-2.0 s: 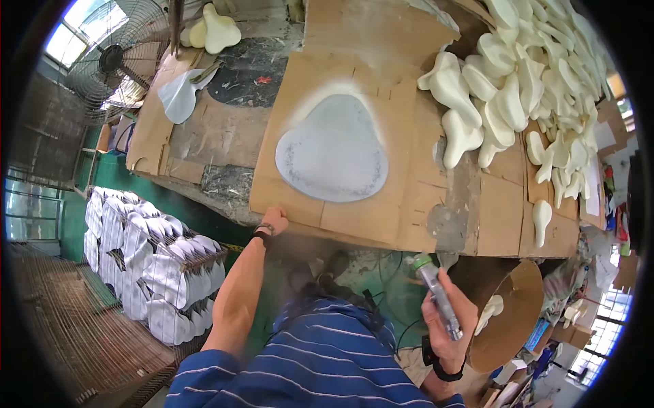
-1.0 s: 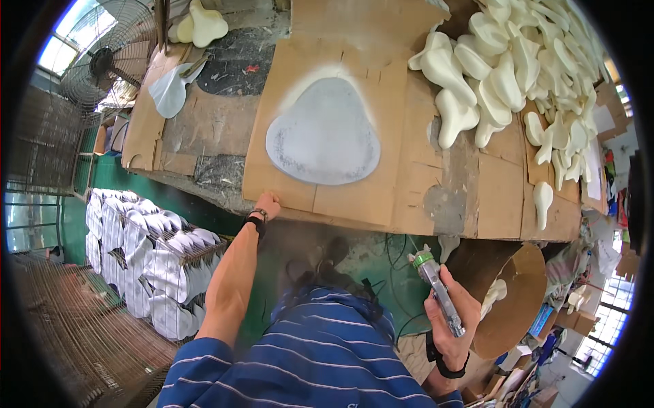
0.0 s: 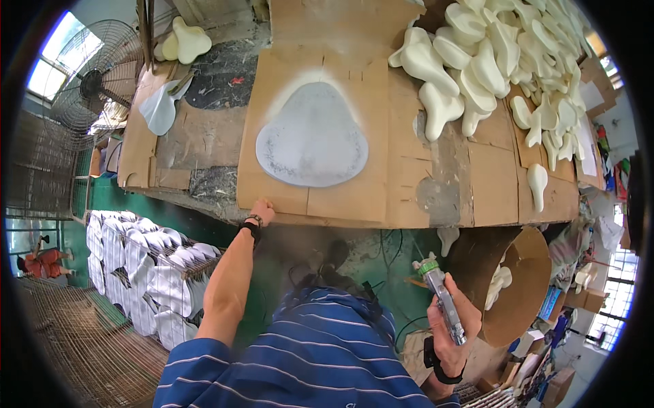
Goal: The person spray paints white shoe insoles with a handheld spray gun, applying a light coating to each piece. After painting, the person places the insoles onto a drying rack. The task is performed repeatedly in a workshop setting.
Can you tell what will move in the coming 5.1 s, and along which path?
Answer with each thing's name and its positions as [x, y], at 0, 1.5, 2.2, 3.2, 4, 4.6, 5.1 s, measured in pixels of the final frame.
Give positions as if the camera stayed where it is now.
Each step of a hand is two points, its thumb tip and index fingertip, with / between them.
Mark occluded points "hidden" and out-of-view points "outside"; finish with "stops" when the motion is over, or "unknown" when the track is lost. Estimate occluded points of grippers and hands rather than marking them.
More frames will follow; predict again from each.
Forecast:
metal spray gun with green collar: [441, 297] [408, 292] [366, 214] [369, 213] [307, 220] [225, 223] [200, 234]
white saddle-shaped fabric piece: [312, 140] [312, 140] [305, 131] [133, 98] [144, 328] [133, 354] [173, 335]
left hand: [269, 211]/[270, 208] [267, 212]/[268, 209] [270, 169]/[267, 164] [155, 120]/[165, 86] [159, 334]/[152, 324] [140, 358]/[136, 354] [193, 342]/[201, 344]
right hand: [431, 309]/[448, 279] [399, 300]/[408, 266] [363, 225]/[369, 215] [362, 216]/[368, 207] [308, 227]/[308, 217] [229, 234]/[231, 224] [204, 244]/[207, 235]

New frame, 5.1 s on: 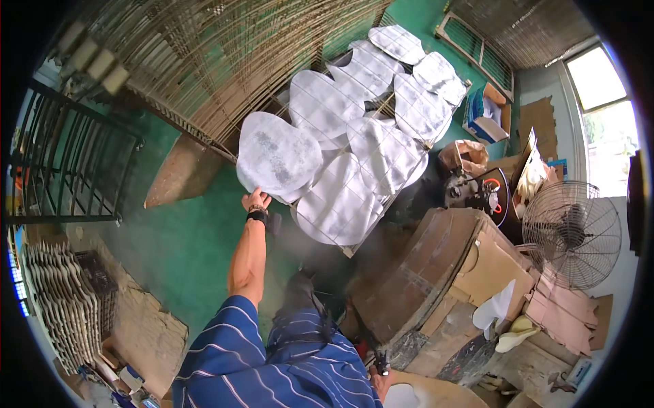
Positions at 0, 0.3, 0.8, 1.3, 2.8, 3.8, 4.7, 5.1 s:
metal spray gun with green collar: [381, 362] [374, 369] [353, 401] outside outside stops
left hand: [259, 187]/[252, 189] [257, 190]/[242, 194] [309, 277]/[308, 270] [290, 297]/[290, 295] [323, 328]/[324, 320] [318, 322]/[318, 316] [318, 328]/[318, 324] [320, 329]/[320, 326]
right hand: [373, 368]/[377, 367] [365, 372]/[369, 371] [341, 402]/[344, 401] outside outside outside outside outside

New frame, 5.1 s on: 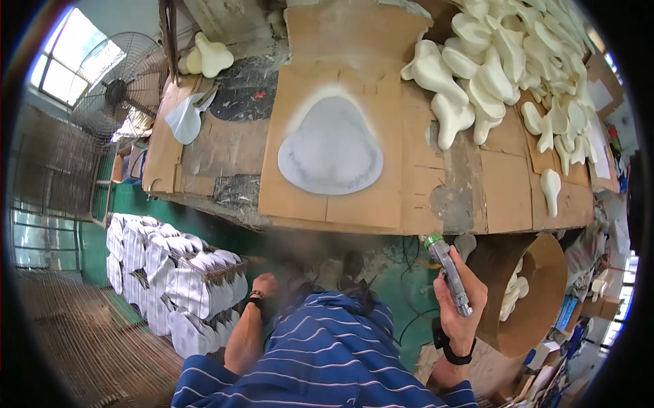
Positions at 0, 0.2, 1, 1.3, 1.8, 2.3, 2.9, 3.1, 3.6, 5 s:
metal spray gun with green collar: [450, 273] [462, 274] [433, 302] [432, 309] [430, 313] [398, 286] [303, 261] [254, 260] [190, 263] [425, 296]
white saddle-shaped fabric piece: [330, 150] [330, 150] [332, 147] [338, 147] [358, 120] [71, 263] [105, 355] [108, 349] [111, 327] [151, 308]
left hand: [272, 276]/[273, 275] [271, 275]/[269, 272] [295, 181]/[288, 178] [295, 175]/[291, 170] [302, 113]/[305, 100] [144, 220]/[137, 192] [158, 337]/[152, 329] [151, 338]/[150, 336] [153, 331]/[151, 327] [253, 297]/[257, 302]
right hand: [437, 285]/[451, 253] [450, 287]/[463, 258] [427, 308]/[442, 283] [423, 313]/[440, 291] [420, 319]/[436, 296] [392, 298]/[395, 274] [297, 270]/[298, 252] [250, 269]/[253, 252] [187, 270]/[192, 255] [416, 307]/[432, 279]

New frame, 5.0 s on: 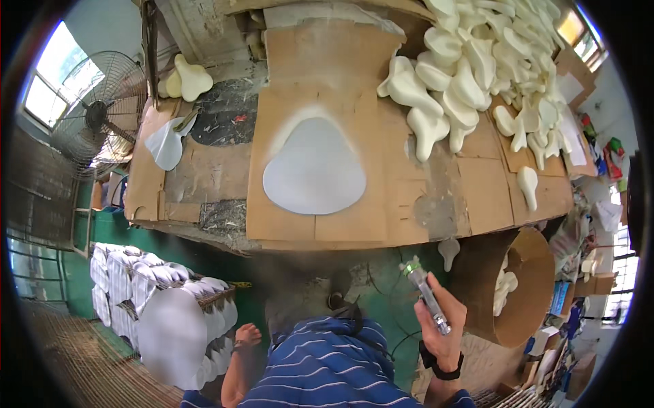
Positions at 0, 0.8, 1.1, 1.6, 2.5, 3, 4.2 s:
metal spray gun with green collar: [427, 296] [442, 296] [459, 281] [431, 258] [443, 254] [436, 261] [440, 283]
left hand: [247, 324]/[252, 329] [263, 317]/[265, 313] [263, 305]/[263, 302] [262, 318]/[262, 315] [267, 313]/[267, 311] [267, 314]/[267, 311] [270, 304]/[272, 302]
right hand: [420, 308]/[431, 279] [438, 311]/[441, 279] [453, 293]/[460, 266] [426, 270]/[427, 239] [437, 263]/[443, 233] [430, 276]/[431, 243] [440, 292]/[443, 259]

